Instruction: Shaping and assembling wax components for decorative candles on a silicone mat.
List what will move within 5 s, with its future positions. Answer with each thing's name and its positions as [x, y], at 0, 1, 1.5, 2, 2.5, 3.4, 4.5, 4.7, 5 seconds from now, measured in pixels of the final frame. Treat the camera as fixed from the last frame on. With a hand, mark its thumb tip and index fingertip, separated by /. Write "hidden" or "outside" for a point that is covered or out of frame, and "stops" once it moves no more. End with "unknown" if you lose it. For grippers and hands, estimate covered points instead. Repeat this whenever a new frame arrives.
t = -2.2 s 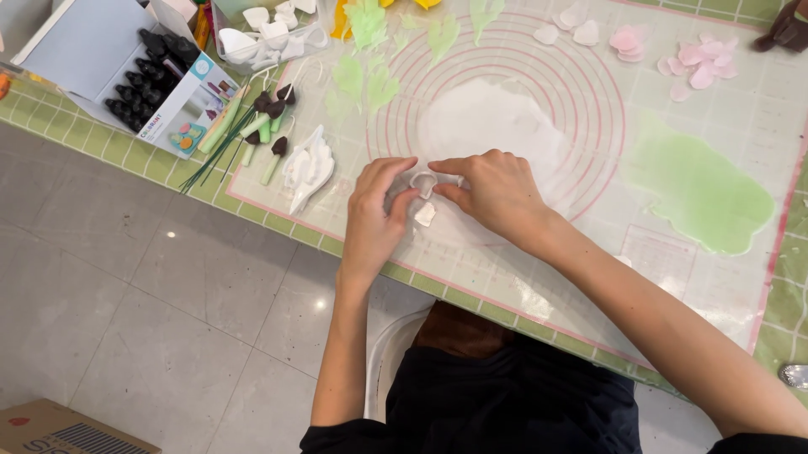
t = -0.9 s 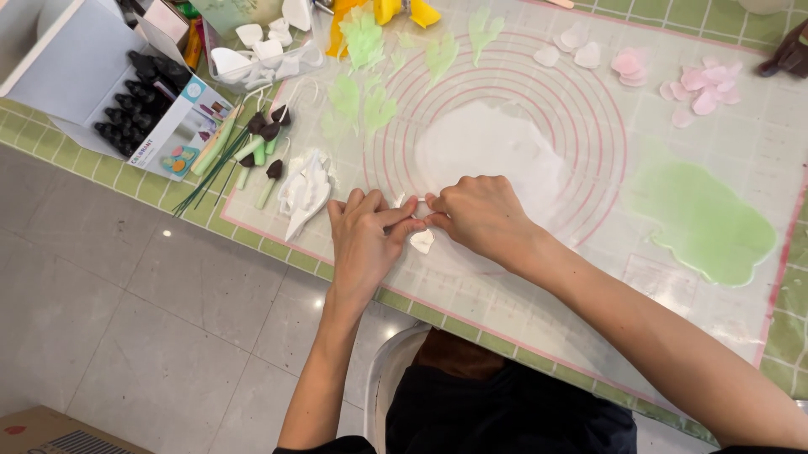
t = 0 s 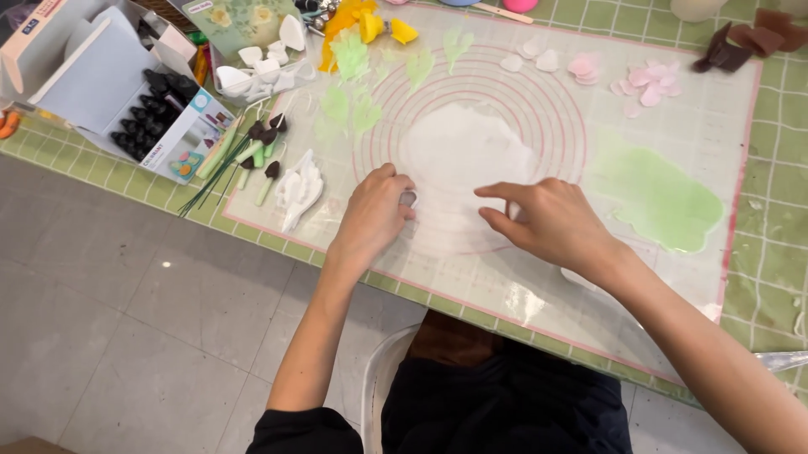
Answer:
white petal-shaped outline cutter: [407, 198] [405, 198] [406, 195] [413, 201] [405, 201] [424, 184] [528, 208] stops
white petal veiner mold half: hidden [524, 230] [519, 226] [513, 221] [529, 223] [468, 192] [579, 224] stops
left hand: [403, 214]/[410, 193] [413, 215]/[406, 181] [411, 211]/[409, 190] [412, 212]/[409, 200] [412, 216]/[403, 192] [422, 181]/[423, 170] [394, 212]/[389, 196] [394, 210]/[395, 191] [400, 208]/[405, 192]
right hand: [486, 214]/[480, 195] [494, 235]/[484, 219] [488, 233]/[481, 218] [482, 226]/[472, 212] [494, 230]/[482, 217] [435, 200]/[437, 191] [543, 222]/[535, 225] stops

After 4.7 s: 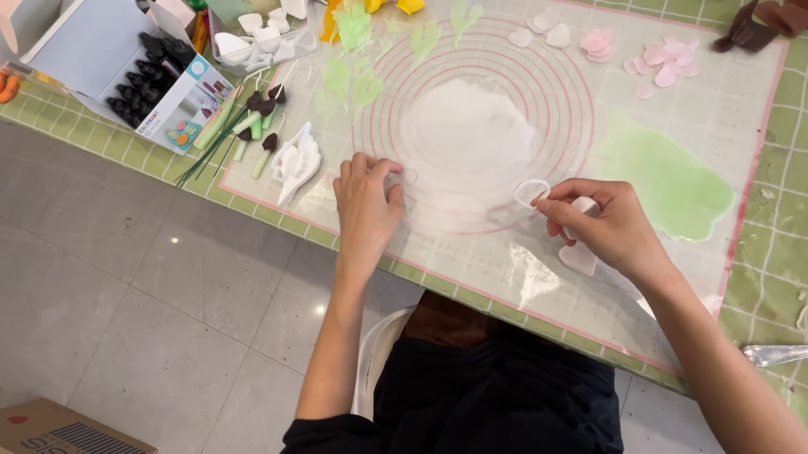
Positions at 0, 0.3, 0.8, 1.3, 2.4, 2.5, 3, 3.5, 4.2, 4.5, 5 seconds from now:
thin green floral wire: hidden hidden hidden [208, 141] [328, 204] [327, 205] [335, 203] [332, 203] [339, 199] stops
left hand: [396, 190]/[397, 171] [402, 189]/[407, 172] [396, 181]/[402, 166] [214, 144]/[211, 139] [339, 206]/[341, 202] [341, 207]/[340, 203] [353, 206]/[353, 206] [352, 207]/[352, 204] [369, 198]/[358, 202] stops

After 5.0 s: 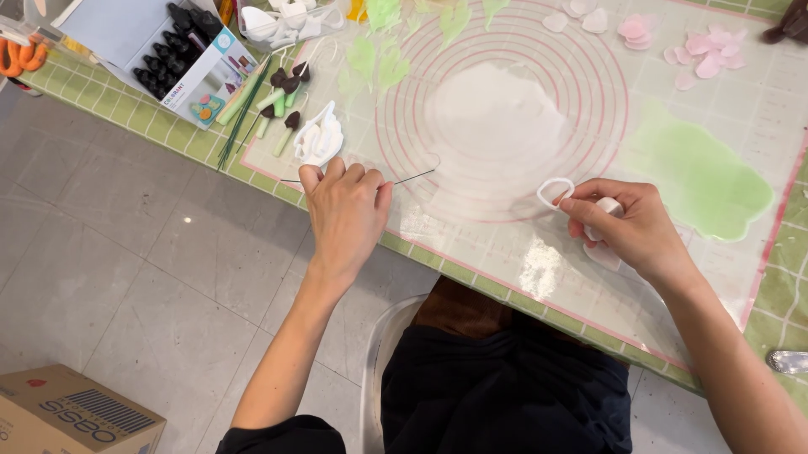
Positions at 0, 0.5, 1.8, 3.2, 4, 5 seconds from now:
white petal-shaped outline cutter: [555, 192] [555, 192] [554, 192] [470, 179] [452, 176] [450, 176]
thin green floral wire: [360, 185] [331, 187] [333, 194] hidden hidden hidden
white petal veiner mold half: [605, 209] [605, 210] [605, 208] [519, 189] [491, 183] hidden
left hand: [388, 184]/[377, 191] [358, 184]/[345, 185] [355, 194]/[343, 199] [468, 201]/[461, 167] [445, 192]/[446, 161] [445, 187]/[444, 178]
right hand: [570, 205]/[559, 209] [569, 205]/[558, 209] [569, 205]/[558, 210] [485, 188]/[479, 197] [460, 192]/[461, 166] [457, 194]/[461, 175]

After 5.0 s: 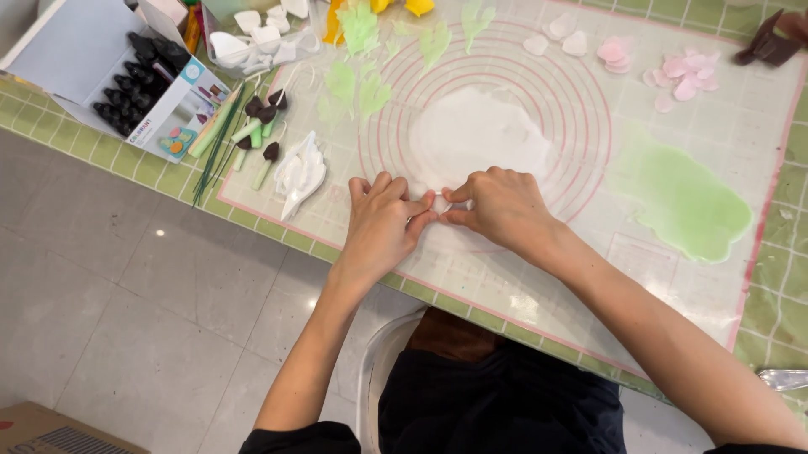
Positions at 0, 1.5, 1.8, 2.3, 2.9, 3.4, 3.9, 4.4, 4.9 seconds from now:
white petal-shaped outline cutter: [439, 203] [441, 210] [438, 208] [429, 227] [437, 234] [433, 240] stops
white petal veiner mold half: hidden [510, 284] [510, 282] [511, 281] [504, 257] [504, 273] [503, 289] [503, 305] [505, 305]
left hand: [435, 216]/[434, 206] [434, 224]/[438, 204] [440, 226]/[438, 202] [434, 242]/[436, 208] [441, 254]/[439, 221] [442, 258]/[436, 225] [443, 253]/[436, 227] [443, 260]/[438, 231] [442, 251]/[436, 236]
right hand: [447, 221]/[450, 200] [477, 306]/[490, 305] [478, 305]/[488, 302] [479, 303]/[487, 301] [470, 274]/[464, 251] [448, 245]/[448, 234] [450, 246]/[453, 241] [473, 327]/[472, 314] [473, 329]/[473, 316]

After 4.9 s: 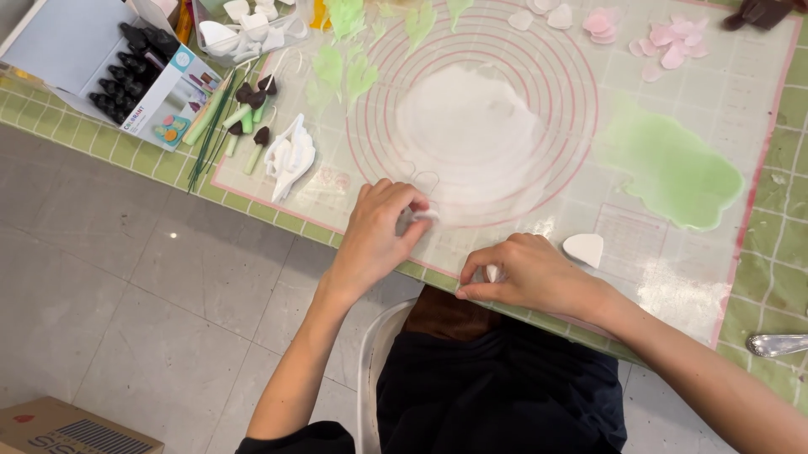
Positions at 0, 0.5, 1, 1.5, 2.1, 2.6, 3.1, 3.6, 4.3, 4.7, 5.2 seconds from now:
white petal-shaped outline cutter: [424, 216] [388, 137] [403, 141] [399, 140] [401, 148] [402, 148] [404, 145] [402, 144] [378, 104] [480, 151] [532, 258]
white petal veiner mold half: [492, 272] [492, 253] hidden hidden hidden hidden hidden [499, 268] [498, 259] [541, 193] [630, 198]
thin translucent white wax petal: hidden hidden hidden hidden hidden hidden hidden [401, 145] [390, 123] [500, 161] [577, 182]
left hand: [429, 224]/[421, 208] [382, 129]/[382, 121] [396, 132]/[396, 119] [399, 152]/[394, 127] [400, 155]/[394, 139] [400, 157]/[392, 141] [401, 160]/[397, 127] [412, 163]/[411, 136] [382, 123]/[376, 93] [476, 170]/[478, 130] [548, 248]/[554, 224]
right hand: [462, 297]/[462, 286] [461, 277]/[464, 271] [416, 153]/[415, 124] [408, 149]/[408, 131] [405, 155]/[414, 142] [406, 153]/[415, 140] [439, 185]/[446, 177] [466, 298]/[502, 299] [466, 279]/[485, 285] [510, 174]/[496, 184] [591, 191]/[582, 199]

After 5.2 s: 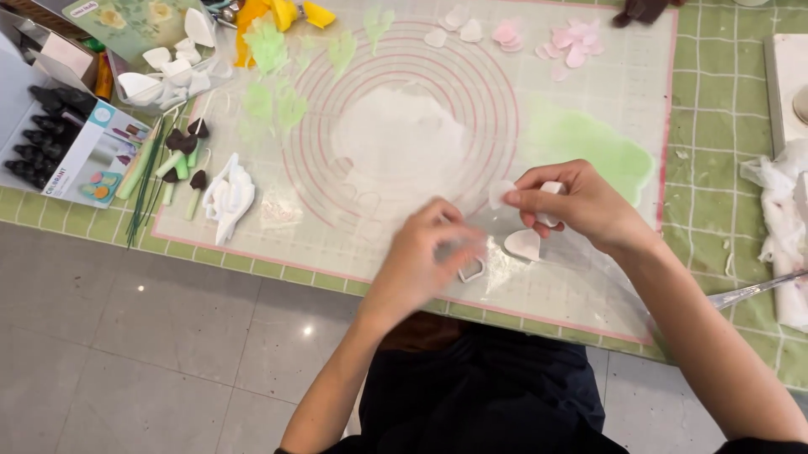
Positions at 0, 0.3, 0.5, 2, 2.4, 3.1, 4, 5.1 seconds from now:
white petal veiner mold half: [549, 203] [536, 196] [532, 178] [562, 172] [557, 178] [548, 189] [553, 169] [593, 149]
white petal veiner mold half: [523, 245] [523, 245] [523, 245] [524, 239] [536, 195] [544, 180] [547, 161] [589, 141]
thin translucent white wax petal: [501, 193] [497, 190] [519, 188] [560, 172] hidden hidden hidden hidden
left hand: [481, 258]/[483, 235] [494, 192]/[492, 190] [510, 186]/[511, 182] [532, 258]/[536, 219] [525, 209]/[552, 173] [552, 189]/[520, 129] [549, 162]/[550, 154] [593, 134]/[590, 135]
right hand: [513, 200]/[508, 208] [543, 164]/[503, 169] [555, 155]/[515, 146] [597, 142]/[547, 142] [568, 155]/[528, 166] [555, 170]/[525, 153] [560, 169]/[547, 125] [604, 141]/[582, 130]

